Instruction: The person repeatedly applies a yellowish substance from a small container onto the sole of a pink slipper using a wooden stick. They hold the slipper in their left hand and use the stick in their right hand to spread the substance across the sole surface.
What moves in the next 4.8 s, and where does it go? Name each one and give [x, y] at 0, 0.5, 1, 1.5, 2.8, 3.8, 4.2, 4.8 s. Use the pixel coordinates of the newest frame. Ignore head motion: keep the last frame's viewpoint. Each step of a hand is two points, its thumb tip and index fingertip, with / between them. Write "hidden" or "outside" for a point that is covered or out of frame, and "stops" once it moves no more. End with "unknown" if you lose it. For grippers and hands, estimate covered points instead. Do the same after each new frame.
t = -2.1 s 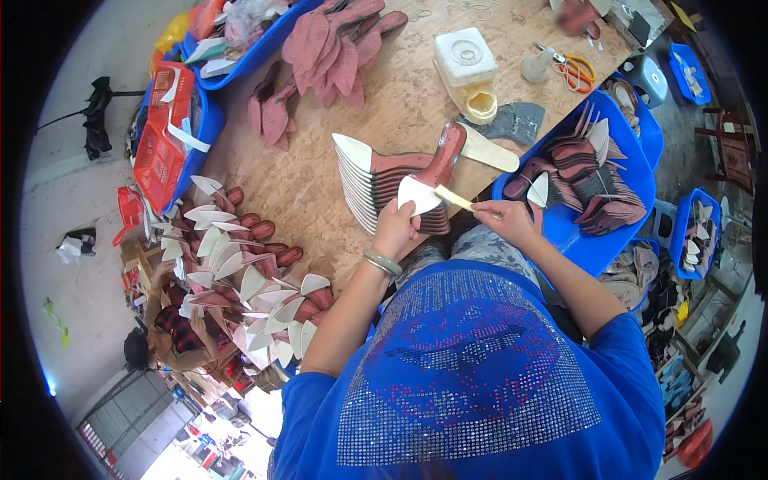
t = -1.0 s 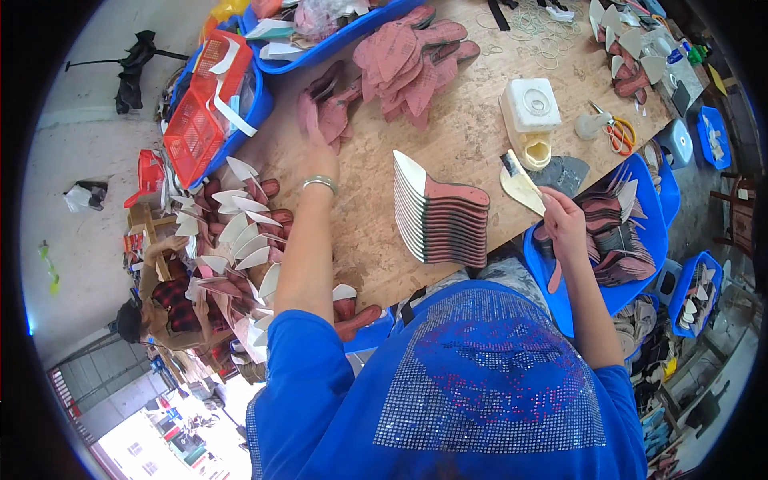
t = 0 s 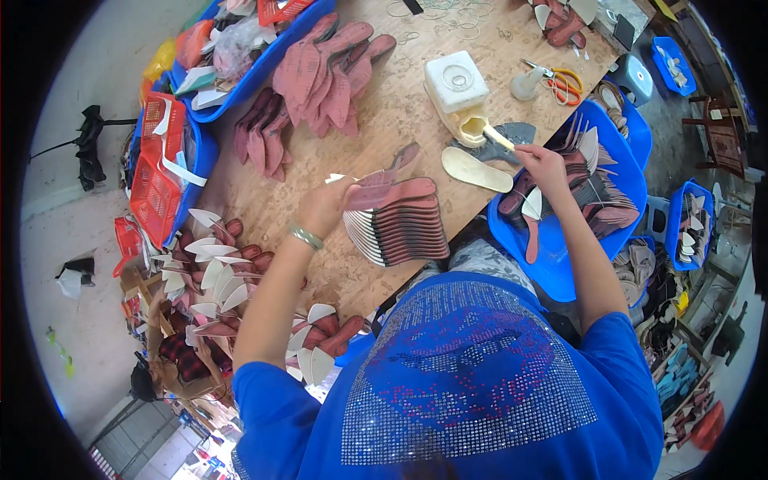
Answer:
cream-handled glue brush: [504, 142] [483, 131] [468, 202] [483, 178] [482, 131] [477, 182] [457, 178] [451, 190]
pink insole with white toe: [377, 184] [439, 211] [437, 213] [441, 211] [445, 206] [440, 212] stops
left hand: [357, 191]/[355, 187] [422, 223]/[429, 223] [420, 230]/[426, 226] [420, 229]/[422, 220] [422, 232]/[429, 241] [415, 235]/[419, 239] stops
right hand: [519, 154]/[519, 150] [497, 141]/[499, 142] [491, 213]/[487, 208] [494, 188]/[495, 183] [495, 141]/[495, 139] [492, 189]/[492, 186] [472, 183]/[471, 180] [469, 198]/[467, 193]

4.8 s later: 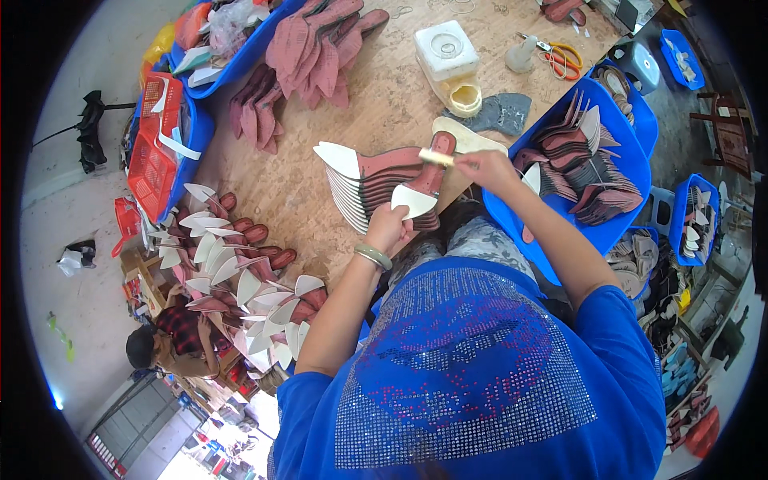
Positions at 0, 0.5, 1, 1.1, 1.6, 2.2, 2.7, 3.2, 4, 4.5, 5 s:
cream-handled glue brush: [442, 160] [439, 175] [405, 161] [396, 176] [433, 150] [475, 149] [488, 139] [501, 124] [483, 115] [462, 155] [452, 142]
pink insole with white toe: [427, 182] [395, 170] [366, 159] [359, 158] [252, 123] [246, 109] stops
pink insole with white toe: [372, 162] [372, 162] [372, 162] [372, 162] [372, 162] [372, 162] [371, 163] [404, 160] [422, 173] stops
left hand: [407, 207]/[411, 211] [380, 204]/[387, 207] [356, 197]/[362, 198] [352, 196]/[358, 197] [261, 153]/[266, 153] [277, 141]/[268, 122] [329, 159]/[329, 159] [379, 173]/[391, 173] [409, 197]/[415, 195] [403, 201]/[409, 198] [398, 193]/[399, 184]
right hand: [460, 167]/[459, 163] [465, 185]/[461, 178] [432, 171]/[428, 165] [424, 186]/[420, 182] [460, 161]/[449, 159] [495, 162]/[485, 159] [514, 157]/[504, 153] [524, 138]/[519, 134] [499, 132]/[499, 131] [481, 167]/[481, 163] [469, 151]/[470, 148]

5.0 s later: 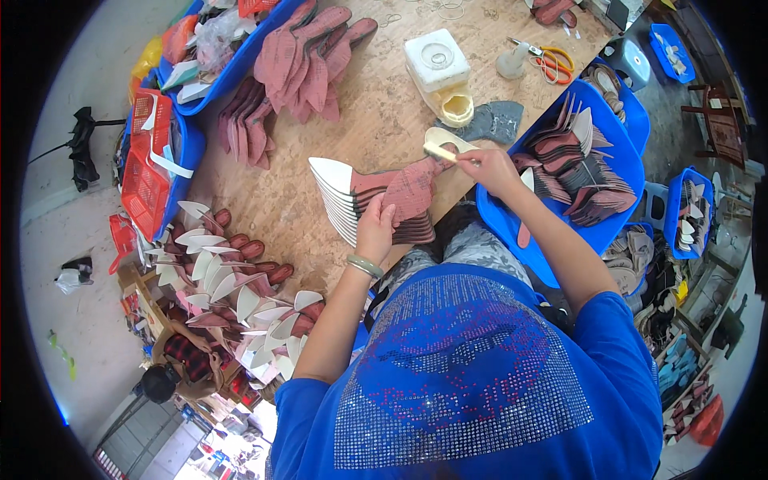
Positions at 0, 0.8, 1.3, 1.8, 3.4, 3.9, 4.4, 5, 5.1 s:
cream-handled glue brush: [445, 154] [468, 159] [443, 166] [466, 109] [406, 195] [457, 142] [453, 191] [428, 181] [434, 173]
pink insole with white toe: [412, 187] [413, 183] [418, 177] [420, 183] [420, 186] [424, 188] [418, 191] [265, 168] [231, 158]
left hand: [392, 207]/[394, 198] [397, 201]/[398, 195] [404, 206]/[402, 217] [400, 210]/[407, 214] [401, 212]/[408, 216] [399, 209]/[406, 213] [396, 209]/[402, 211] [267, 209]/[270, 206] [236, 196]/[235, 194]
right hand: [463, 163]/[463, 159] [481, 173]/[482, 167] [471, 181]/[465, 175] [481, 119]/[483, 121] [429, 199]/[427, 194] [473, 150]/[471, 145] [473, 208]/[473, 200] [459, 190]/[452, 195] [464, 184]/[458, 187]

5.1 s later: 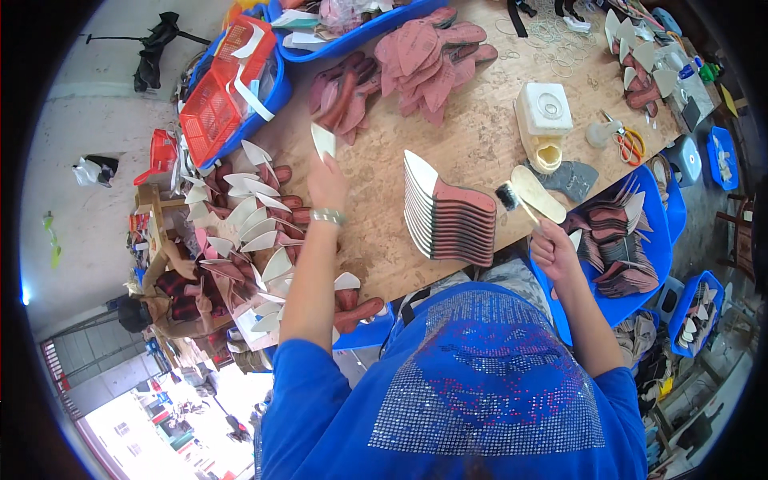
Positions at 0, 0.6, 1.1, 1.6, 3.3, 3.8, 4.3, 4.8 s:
cream-handled glue brush: [523, 205] [553, 213] [572, 185] [557, 162] [516, 205] [542, 214] [554, 182] [559, 166]
pink insole with white toe: [334, 116] [337, 91] stops
pink insole with white toe: [448, 191] [451, 190] [458, 190] [500, 221] [491, 219] [500, 213] [502, 212] [509, 215]
left hand: [325, 154]/[322, 152] [424, 188]/[430, 157] [427, 186]/[429, 182] [481, 224]/[487, 228] [471, 224]/[469, 214] [494, 232]/[478, 210] [477, 233]/[478, 244] [483, 232]/[485, 241]
right hand: [546, 223]/[539, 225] [572, 232]/[559, 226] [587, 201]/[583, 200] [568, 173]/[568, 174] [534, 220]/[533, 213] [549, 233]/[549, 228] [566, 201]/[565, 197] [569, 182]/[570, 186]

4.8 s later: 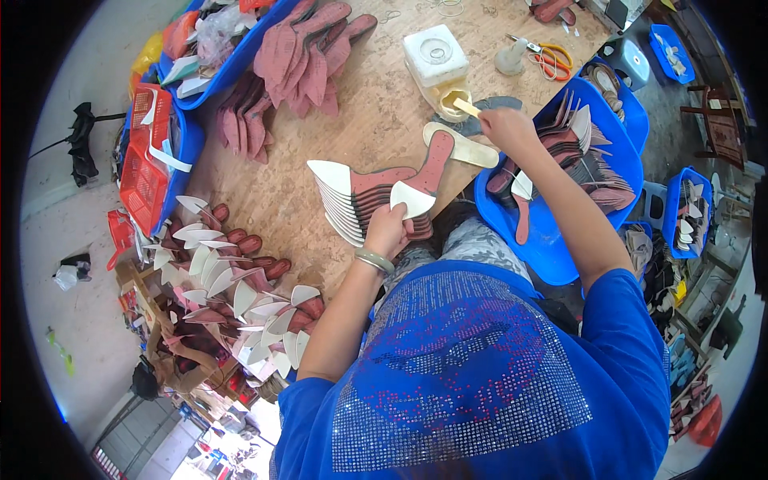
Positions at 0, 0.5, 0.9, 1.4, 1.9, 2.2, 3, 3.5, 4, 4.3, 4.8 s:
cream-handled glue brush: [469, 109] [454, 190] [465, 141] [443, 163] [428, 180] [458, 138] [440, 184] [405, 137] [449, 137] [462, 141] [488, 128]
pink insole with white toe: [426, 180] [420, 181] [423, 180] [423, 182] [425, 181] [428, 183] [418, 172] [346, 167] [235, 136] stops
left hand: [405, 206]/[411, 215] [397, 201]/[403, 206] [399, 206]/[404, 215] [404, 207]/[408, 215] [403, 209]/[408, 216] [406, 207]/[410, 214] [397, 204]/[403, 209] [329, 208]/[338, 216] [251, 164]/[234, 151] [341, 181]/[338, 150] [336, 185]/[336, 182]
right hand: [485, 122]/[489, 125] [476, 199]/[474, 194] [481, 148]/[481, 145] [462, 173]/[460, 170] [447, 186]/[446, 182] [473, 149]/[472, 144] [468, 197]/[459, 197] [437, 152]/[426, 148] [477, 154]/[468, 148] [489, 164]/[481, 158] [509, 144]/[502, 143]

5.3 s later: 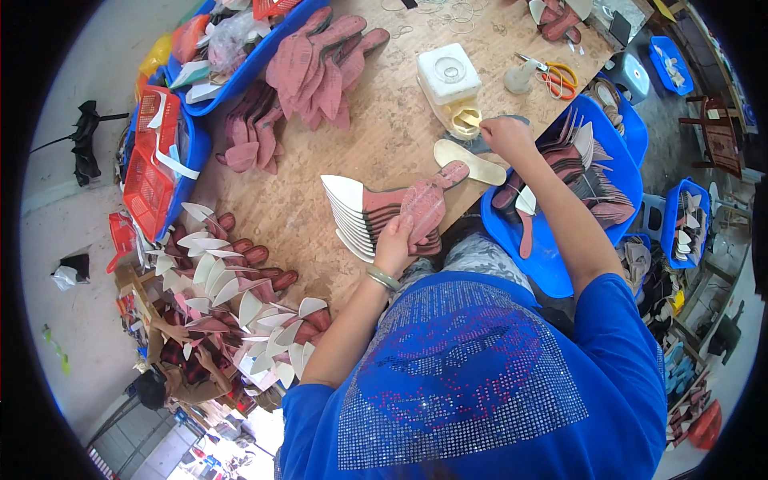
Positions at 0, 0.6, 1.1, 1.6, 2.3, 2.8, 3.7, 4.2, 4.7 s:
cream-handled glue brush: [473, 121] [456, 197] [479, 172] [435, 191] [478, 176] [475, 145] [461, 207] [471, 170] [447, 175]
left hand: [411, 217]/[420, 216] [407, 224]/[413, 221] [405, 219]/[409, 214] [409, 217]/[403, 207] [412, 212]/[411, 209] [413, 220]/[416, 234] stops
right hand: [486, 129]/[487, 129] [483, 209]/[478, 204] [493, 184]/[492, 181] [458, 203]/[456, 195] [492, 192]/[491, 188] [496, 162]/[494, 158] [485, 217]/[482, 210] [487, 178]/[487, 175] [466, 184]/[463, 179]

